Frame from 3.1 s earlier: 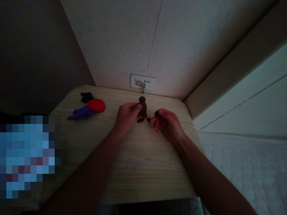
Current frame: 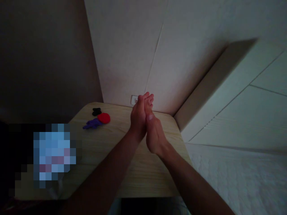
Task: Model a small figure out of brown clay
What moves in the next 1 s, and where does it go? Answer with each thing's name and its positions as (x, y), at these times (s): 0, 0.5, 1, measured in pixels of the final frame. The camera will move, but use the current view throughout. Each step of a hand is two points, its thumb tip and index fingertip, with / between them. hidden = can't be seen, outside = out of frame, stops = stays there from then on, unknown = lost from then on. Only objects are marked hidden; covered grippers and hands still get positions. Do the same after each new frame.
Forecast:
left hand: (141, 95)/(151, 93) (143, 69)/(162, 71) (152, 70)/(164, 65)
right hand: (147, 115)/(138, 97) (155, 93)/(149, 63) (158, 73)/(159, 51)

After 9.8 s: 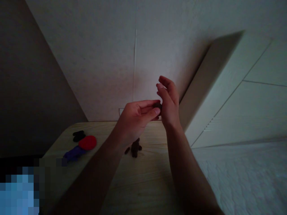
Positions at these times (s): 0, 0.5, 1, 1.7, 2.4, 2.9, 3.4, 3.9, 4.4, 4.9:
brown clay lump: (158, 107) (154, 105) (151, 102) (138, 97) (142, 140) (131, 141) (137, 144) (141, 146) stops
left hand: (164, 109)/(165, 103) (158, 101)/(159, 108) (157, 99)/(157, 97) (135, 80)/(140, 95) (140, 137)/(140, 135) (131, 141)/(133, 136) (138, 144)/(139, 139) (141, 145)/(142, 144) stops
right hand: (160, 85)/(158, 77) (173, 79)/(159, 83) (169, 78)/(153, 83) (133, 98)/(130, 90) (138, 145)/(138, 133) (154, 139)/(153, 134) (143, 149)/(142, 136) (140, 152)/(140, 145) stops

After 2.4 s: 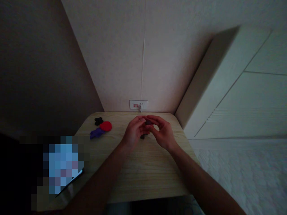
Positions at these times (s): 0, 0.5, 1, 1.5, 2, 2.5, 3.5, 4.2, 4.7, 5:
brown clay lump: (148, 122) (140, 122) (145, 125) (148, 128) stops
left hand: (148, 118)/(147, 119) (140, 121)/(141, 119) (145, 125)/(146, 123) (148, 127)/(148, 127) (149, 128)/(149, 126) (149, 127)/(148, 126) (150, 128)/(147, 128) (150, 129)/(149, 128) (151, 129)/(150, 127) (151, 129)/(149, 125)
right hand: (145, 126)/(146, 117) (159, 123)/(158, 119) (150, 130)/(149, 121) (147, 133)/(147, 127) (148, 132)/(148, 126) (148, 133)/(149, 127) (151, 132)/(148, 128) (150, 134)/(147, 125) (150, 133)/(149, 125) (151, 131)/(149, 127)

